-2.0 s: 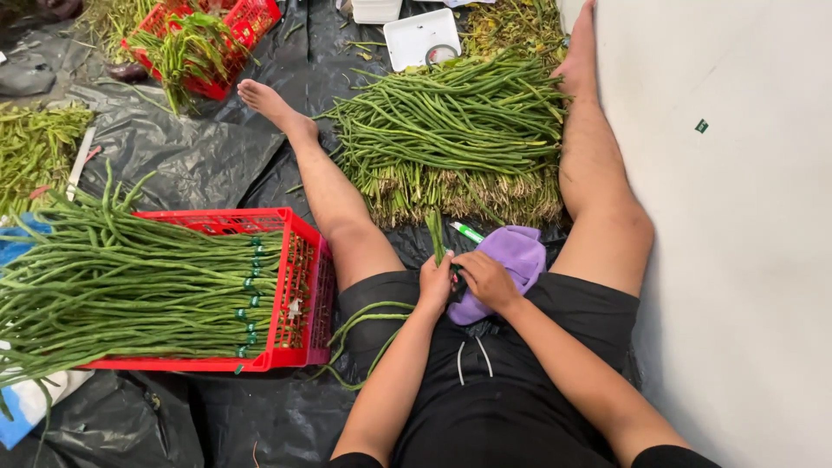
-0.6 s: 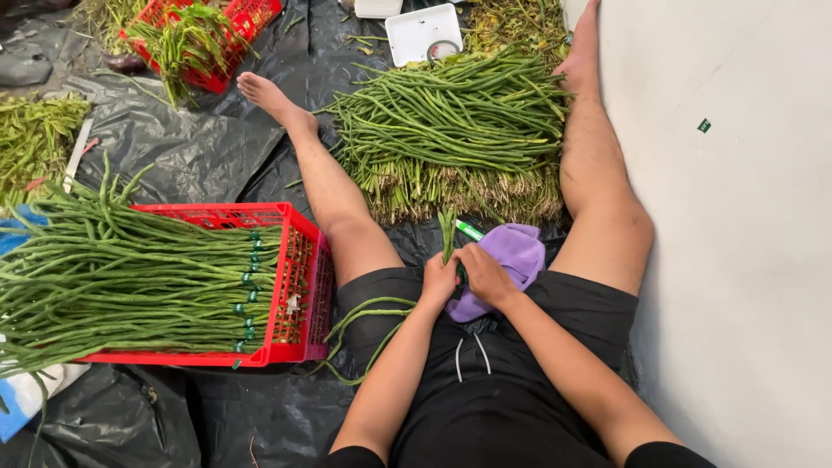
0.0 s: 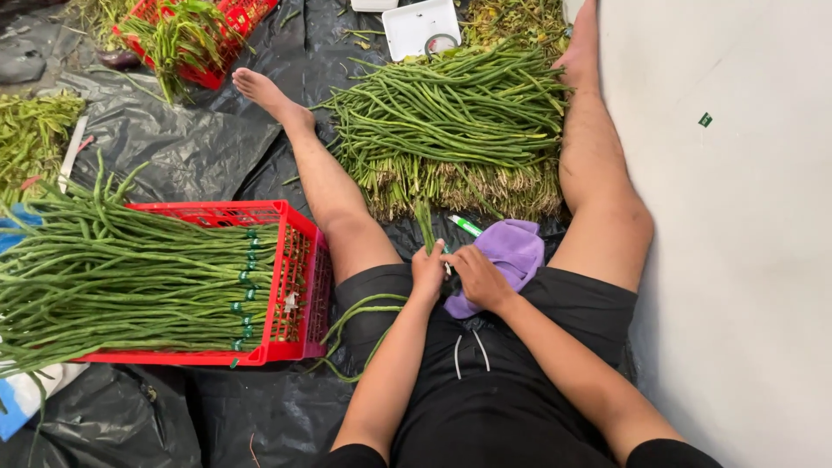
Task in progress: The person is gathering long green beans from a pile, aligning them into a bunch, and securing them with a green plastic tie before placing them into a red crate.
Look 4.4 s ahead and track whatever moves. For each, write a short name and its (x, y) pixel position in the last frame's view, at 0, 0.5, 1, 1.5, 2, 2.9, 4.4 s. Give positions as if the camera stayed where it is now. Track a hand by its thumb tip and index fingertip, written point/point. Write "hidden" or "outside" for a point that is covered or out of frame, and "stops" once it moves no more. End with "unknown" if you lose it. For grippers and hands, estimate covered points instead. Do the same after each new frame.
bunch of long green beans: (429, 244) (433, 248) (445, 251) (453, 254) (458, 255) (457, 260) (433, 252)
roll of green printed tape: (449, 272) (455, 247) (461, 237) (456, 238) (453, 243) (462, 250) (450, 234)
left hand: (439, 242)/(443, 255) (446, 242)/(445, 257) (465, 254)/(459, 256) (466, 260)/(464, 253) (463, 263)/(464, 256) (471, 268)/(467, 261) (453, 251)/(449, 245)
right hand: (455, 265)/(443, 257) (465, 243)/(463, 227) (470, 238)/(472, 214) (466, 243)/(464, 225) (467, 255)/(465, 232) (471, 245)/(468, 233) (473, 240)/(478, 233)

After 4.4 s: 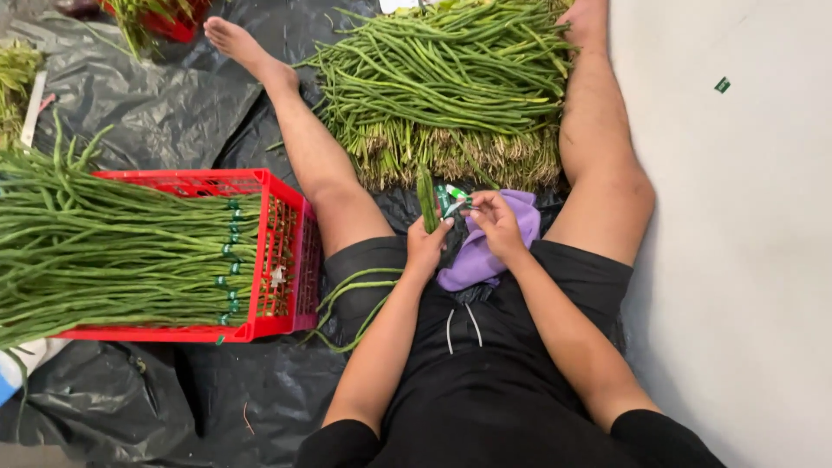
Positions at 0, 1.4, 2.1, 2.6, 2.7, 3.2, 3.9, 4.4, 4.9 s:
bunch of long green beans: (430, 224) (419, 221) (432, 217) (415, 223) (408, 227) (401, 227) (414, 227) (427, 215) (423, 204)
roll of green printed tape: (447, 204) (415, 188) (465, 255) (453, 228) (449, 230) (463, 220) (469, 223) (469, 223) (452, 215)
left hand: (451, 222)/(446, 216) (433, 214)/(431, 207) (445, 217)/(438, 219) (441, 218)/(434, 207) (441, 216)/(436, 207) (456, 219)/(444, 212) (457, 227)/(454, 190) (453, 211)/(459, 192) (444, 195)/(449, 182)
right hand: (471, 211)/(477, 204) (457, 234)/(450, 232) (466, 218)/(456, 215) (453, 208)/(445, 205) (452, 208)/(446, 207) (456, 197)/(446, 185) (464, 193)/(445, 170) (509, 176)/(509, 161) (460, 238)/(452, 203)

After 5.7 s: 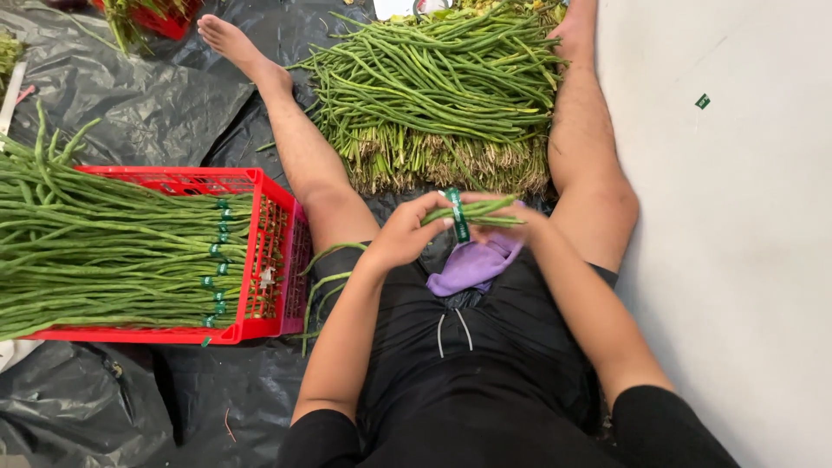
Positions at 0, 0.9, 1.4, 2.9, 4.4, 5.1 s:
bunch of long green beans: (429, 218) (419, 222) (410, 227) (407, 208) (399, 206) (395, 201)
roll of green printed tape: (459, 217) (436, 164) (420, 172) (440, 224) (441, 207) (416, 189)
green utility knife: (450, 201) (450, 201) (450, 201) (450, 201) (457, 202) (475, 190)
left hand: (444, 223)/(454, 214) (444, 210)/(446, 200) (425, 209)/(418, 204) (410, 195)/(419, 186) (425, 205)/(410, 188) (428, 203)/(396, 171)
right hand: (481, 220)/(456, 200) (439, 149)/(434, 157) (418, 175)/(426, 187) (445, 251)/(446, 234) (460, 215)/(467, 199) (467, 194)/(475, 181)

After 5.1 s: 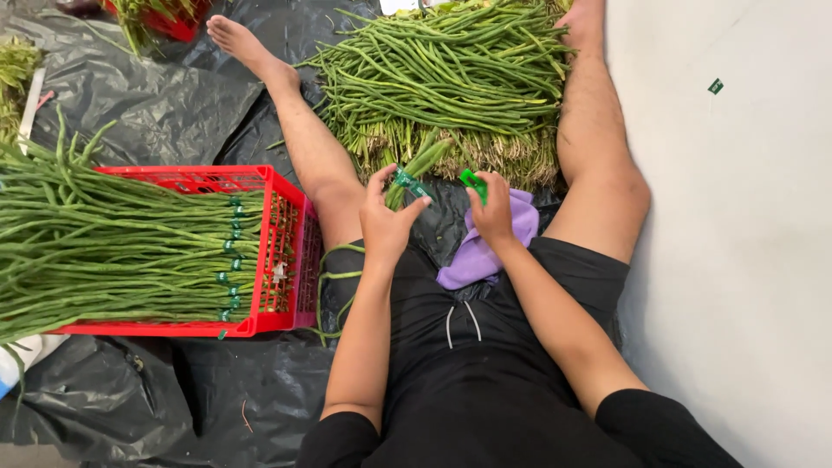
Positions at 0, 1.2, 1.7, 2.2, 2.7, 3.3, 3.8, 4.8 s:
bunch of long green beans: (395, 198) (411, 207) (399, 202) (441, 221) (437, 214) (440, 213) (397, 233) (384, 185)
roll of green printed tape: (413, 186) (410, 187) (407, 222) stops
left hand: (428, 199)/(395, 167) (428, 205)/(407, 178) (428, 200)/(408, 178) (460, 232)/(450, 206) (455, 219)/(448, 210) (451, 218)/(445, 213) (414, 217)/(418, 210) (434, 178)/(435, 163)
right hand: (468, 188)/(476, 175) (482, 188)/(483, 187) (454, 225)/(451, 215) (449, 217)/(450, 206) (458, 217)/(465, 203) (454, 210)/(466, 200) (444, 220)/(446, 215) (454, 193)/(457, 174)

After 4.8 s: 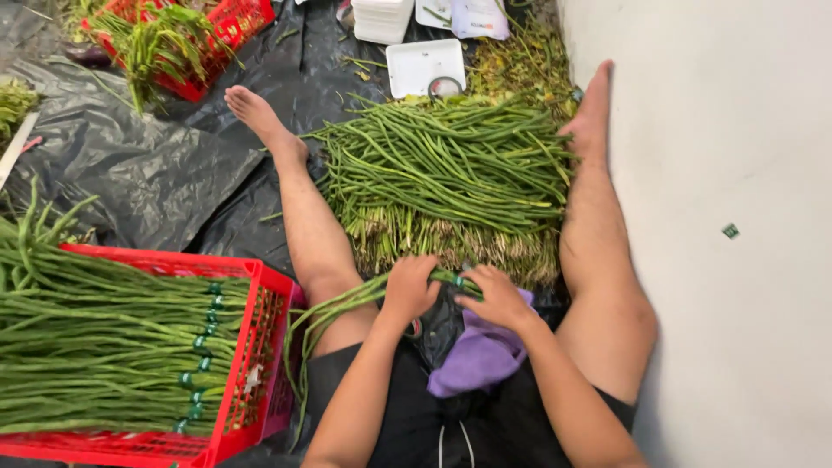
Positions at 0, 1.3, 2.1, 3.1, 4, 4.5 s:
bunch of long green beans: (383, 285) (395, 287) (436, 310) stops
purple cloth: (481, 351) (478, 306) (485, 293) (467, 309) stops
left hand: (437, 282)/(439, 267) (438, 255)/(442, 257) (483, 289)/(483, 280) (452, 259)/(465, 256) (433, 260)/(445, 262) (441, 261)/(455, 260)
right hand: (457, 300)/(461, 278) (500, 272)/(507, 289) (495, 281)/(497, 262) (453, 295)/(450, 287) stops

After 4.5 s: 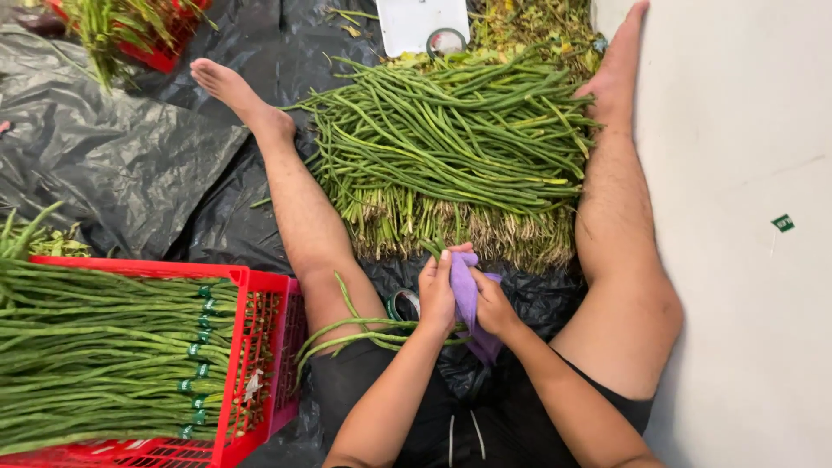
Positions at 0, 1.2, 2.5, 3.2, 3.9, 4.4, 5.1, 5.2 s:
bunch of long green beans: (445, 306) (451, 290) (446, 239) (470, 297) (454, 274) (447, 278) (418, 276) (417, 277)
purple cloth: (471, 302) (468, 290) (469, 306) (545, 259) (505, 289) (495, 291) (481, 320) (480, 321)
left hand: (446, 252)/(462, 251) (445, 245)/(451, 238) (386, 147)/(403, 151) (432, 233)/(444, 243) (466, 247)/(472, 248) (419, 237)/(431, 239) (352, 231)/(365, 228) (348, 232)/(362, 229)
right hand: (461, 281)/(452, 280) (461, 278)/(456, 271) (456, 305)/(455, 292) (572, 247)/(566, 231) (468, 283)/(460, 265) (460, 277)/(457, 255) (441, 314)/(442, 309) (450, 323)/(452, 315)

